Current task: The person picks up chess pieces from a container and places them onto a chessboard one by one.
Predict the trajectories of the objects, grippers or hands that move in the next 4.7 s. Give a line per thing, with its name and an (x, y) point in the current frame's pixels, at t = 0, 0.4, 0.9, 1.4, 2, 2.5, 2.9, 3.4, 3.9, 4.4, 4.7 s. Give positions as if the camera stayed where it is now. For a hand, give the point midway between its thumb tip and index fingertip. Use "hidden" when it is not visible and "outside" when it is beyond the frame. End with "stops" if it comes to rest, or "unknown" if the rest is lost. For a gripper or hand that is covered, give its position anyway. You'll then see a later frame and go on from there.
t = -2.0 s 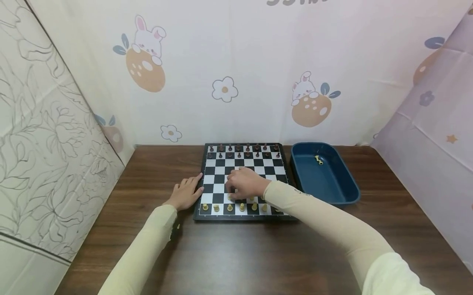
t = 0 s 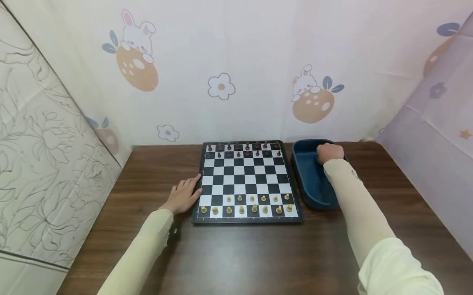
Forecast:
gold chess pawn: hidden hidden hidden hidden (296, 151) (263, 163) (228, 186) (216, 199) stops
right hand: (330, 158) (329, 158) (329, 158) (328, 155) (309, 148) (273, 163) (236, 185) (220, 196) (232, 188) (279, 165) (307, 153)

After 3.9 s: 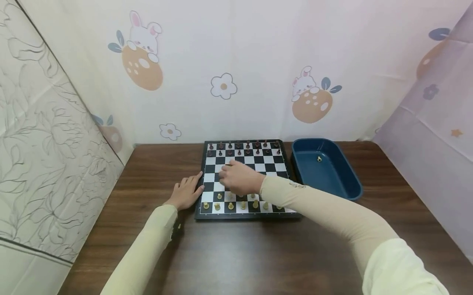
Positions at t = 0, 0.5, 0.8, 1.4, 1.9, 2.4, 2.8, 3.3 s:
right hand: (234, 185) (280, 163) (306, 151) (325, 156) (325, 154) (328, 157) (319, 153) unknown

